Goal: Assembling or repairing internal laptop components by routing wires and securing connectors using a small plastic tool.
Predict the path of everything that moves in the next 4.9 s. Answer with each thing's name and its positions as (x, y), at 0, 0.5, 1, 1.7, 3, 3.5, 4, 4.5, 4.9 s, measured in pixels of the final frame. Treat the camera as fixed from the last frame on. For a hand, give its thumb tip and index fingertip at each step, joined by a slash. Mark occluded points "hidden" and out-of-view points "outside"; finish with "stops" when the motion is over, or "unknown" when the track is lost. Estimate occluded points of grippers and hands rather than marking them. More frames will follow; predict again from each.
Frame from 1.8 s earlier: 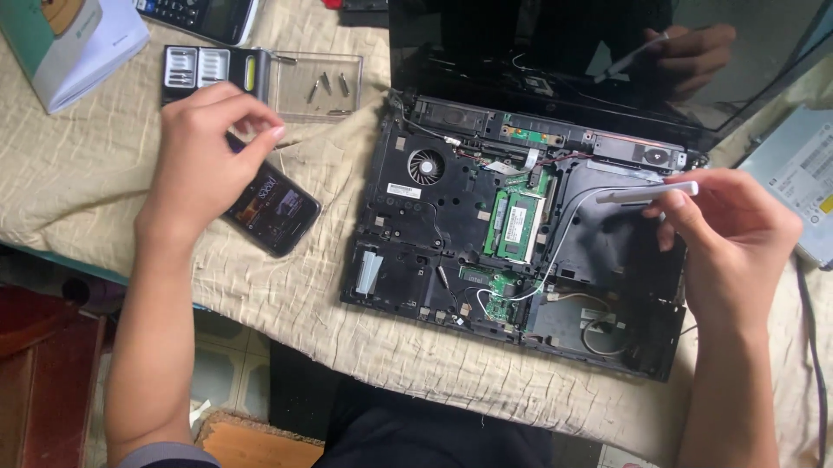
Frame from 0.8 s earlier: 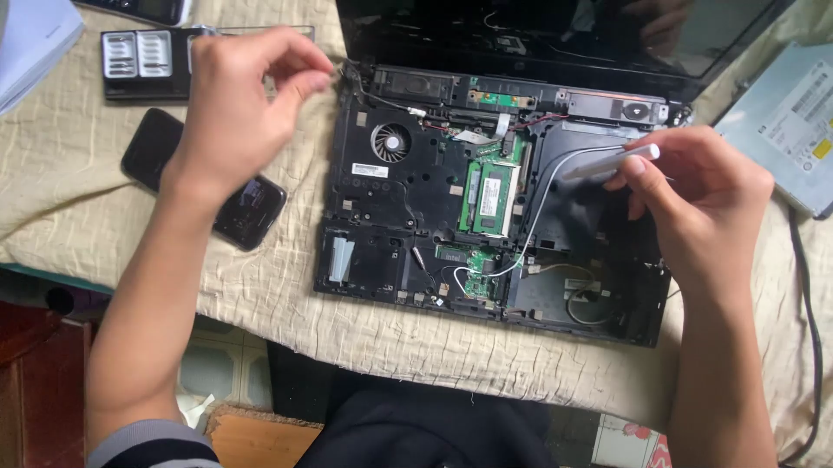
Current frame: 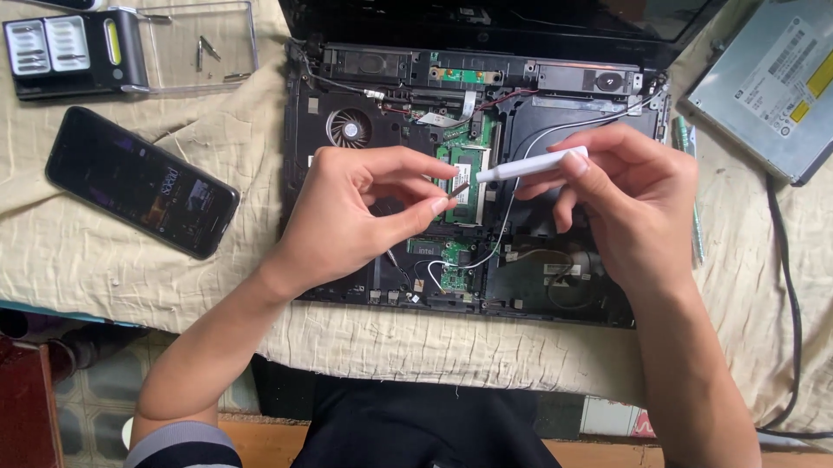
white pen-style screwdriver: (531, 165) (525, 176) (505, 194) (509, 188) (517, 200) (527, 198) (521, 199) (514, 194) (510, 192)
small metal screwdriver bit: (458, 191) (457, 199) (448, 214) (454, 206) (459, 214) (471, 213) (463, 213) (455, 209) (452, 208)
small silver screwdriver bit: (158, 17) (158, 17) hidden hidden hidden hidden hidden (299, 109) (373, 160)
left hand: (447, 207)/(458, 173) (447, 220)/(458, 183) (443, 232)/(455, 211) (440, 221)/(451, 208) (327, 143)/(335, 126) unknown
right hand: (564, 160)/(555, 153) (554, 167)/(548, 163) (528, 187)/(524, 187) (530, 180)/(527, 184) (535, 202)/(531, 189) (547, 199)/(538, 185) (541, 197)/(532, 191) (534, 193)/(527, 187) (529, 192)/(523, 186)

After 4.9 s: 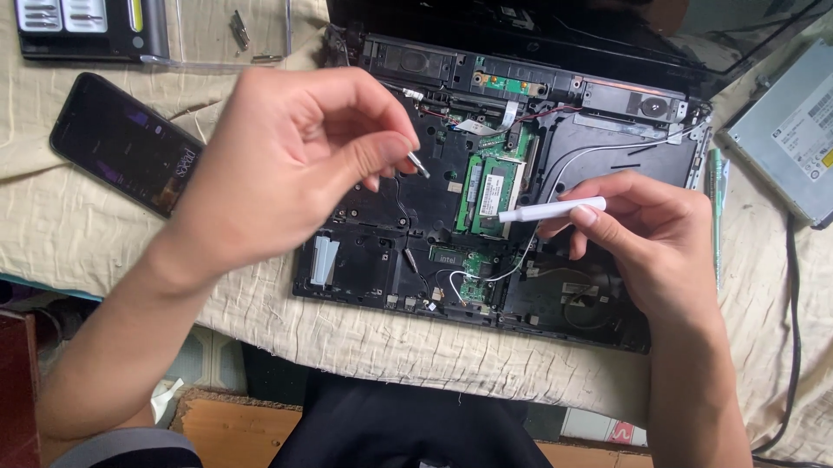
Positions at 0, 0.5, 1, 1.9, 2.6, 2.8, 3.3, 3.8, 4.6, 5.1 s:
white pen-style screwdriver: (552, 209) (576, 199) (557, 231) (552, 193) (552, 197) (552, 198) (550, 203) (559, 200) (561, 210) (551, 210)
small metal screwdriver bit: (489, 218) (523, 201) (520, 212) hidden hidden hidden hidden hidden hidden hidden
small silver screwdriver bit: (418, 164) (478, 154) hidden hidden hidden hidden hidden hidden hidden hidden
left hand: (417, 147)/(417, 148) (475, 140)/(480, 140) (522, 161)/(532, 156) (509, 174)/(521, 168) (516, 167)/(538, 151) (513, 170)/(529, 145) (507, 166)/(534, 146) (513, 161)/(526, 148) (513, 157)/(518, 161) (519, 159)/(517, 166)
right hand: (573, 211)/(565, 204) (583, 196)/(595, 189) (532, 237)/(542, 218) (530, 183)/(554, 191) (535, 188)/(553, 192) (533, 188)/(550, 192) (525, 191)/(549, 193) (537, 189)/(555, 187) (538, 207)/(554, 194) (526, 212)/(542, 191)

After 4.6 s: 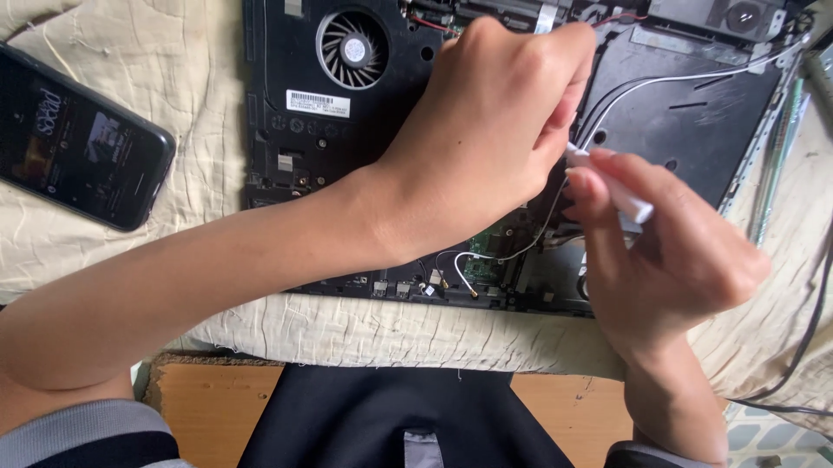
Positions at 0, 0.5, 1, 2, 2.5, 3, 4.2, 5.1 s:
white pen-style screwdriver: (609, 183) (602, 188) (625, 163) (613, 156) (586, 175) (607, 167) (615, 163) (602, 163)
left hand: (546, 106)/(558, 114) (554, 108)/(557, 122) (562, 102)/(547, 131) (515, 128)/(552, 127) (525, 141)/(587, 121) (568, 116)/(582, 135) (566, 110)/(547, 126) (541, 111)/(540, 114)
right hand: (578, 179)/(599, 159) (566, 189)/(592, 161) (602, 162)/(623, 134) (601, 139)/(608, 151) (566, 157)/(593, 166) (594, 159)/(592, 151) (603, 140)/(600, 140) (578, 146)/(598, 153)

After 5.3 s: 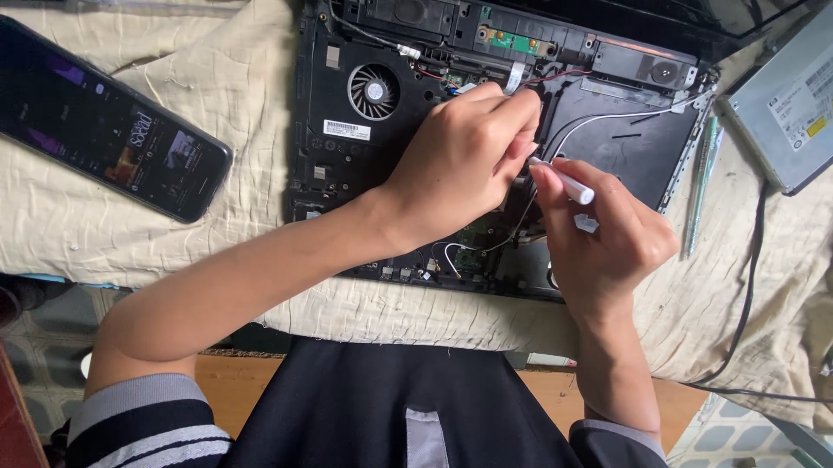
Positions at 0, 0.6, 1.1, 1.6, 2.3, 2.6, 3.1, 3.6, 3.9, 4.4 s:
left hand: (508, 141)/(515, 146) (521, 136)/(515, 146) (525, 133)/(516, 147) (525, 136)/(511, 149) (529, 145)/(525, 146) (532, 144)/(524, 154) (532, 145)/(522, 153) (525, 143)/(523, 152) (523, 143)/(520, 151) (529, 139)/(522, 148)

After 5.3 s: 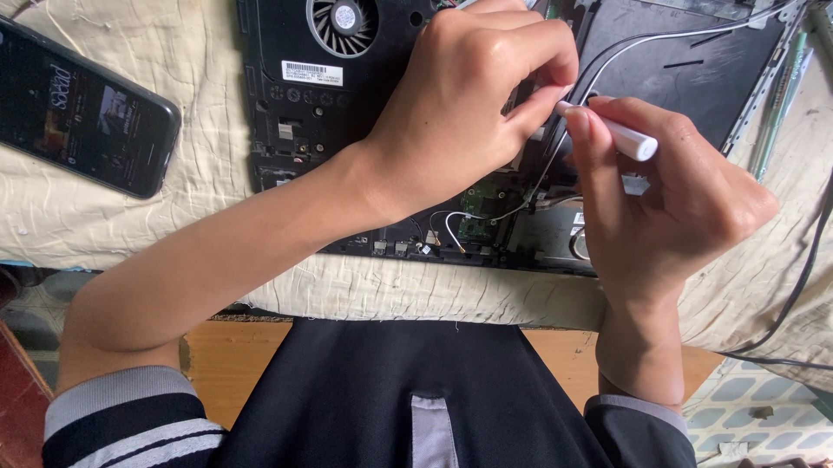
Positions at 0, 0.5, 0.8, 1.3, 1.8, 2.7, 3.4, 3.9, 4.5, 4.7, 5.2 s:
white pen-style screwdriver: (610, 130) (581, 146) (582, 155) (593, 146) (591, 144) (597, 140) (600, 146) (600, 143) (597, 136) stops
left hand: (558, 81)/(548, 90) (550, 77)/(547, 88) (556, 59)/(565, 78) (580, 45)/(573, 65) (559, 47)/(584, 54) (559, 96)/(579, 48) (606, 77)/(565, 92) (592, 31)/(574, 77) (578, 31)/(592, 47) (569, 12)/(589, 61) (553, 63)/(548, 94)
right hand: (585, 104)/(596, 112) (559, 130)/(574, 126) (551, 145)/(584, 122) (561, 150)/(596, 112) (555, 153)/(600, 115) (564, 142)/(603, 112) (573, 142)/(601, 124) (571, 137)/(603, 112) (565, 135)/(599, 106) (564, 135)/(598, 106) (565, 124)/(594, 103)

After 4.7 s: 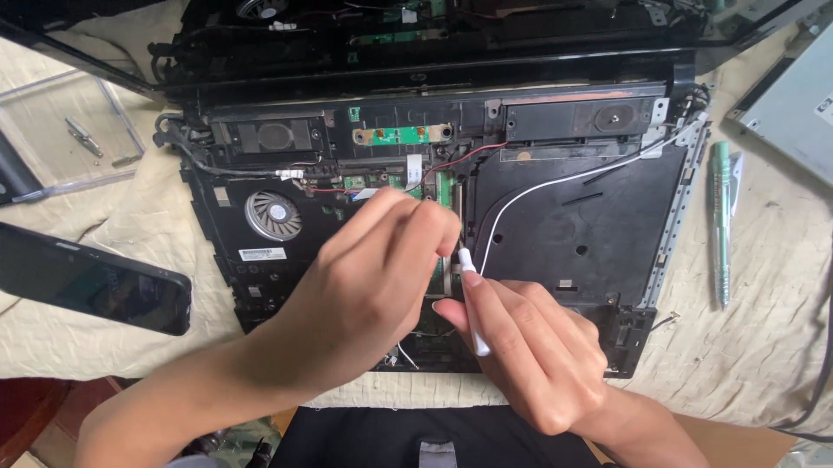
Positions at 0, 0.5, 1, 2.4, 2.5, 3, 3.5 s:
left hand: (414, 223)/(440, 257) (437, 232)/(417, 280) (431, 232)/(439, 253) (442, 233)/(424, 271) (446, 238)/(418, 286) (444, 229)/(418, 287) (450, 232)/(425, 280)
right hand: (445, 303)/(472, 276) (448, 291)/(473, 269) (456, 286)/(469, 267) (451, 298)/(462, 272) (450, 297)/(460, 270) (459, 291)/(478, 265) (447, 294)/(464, 276)

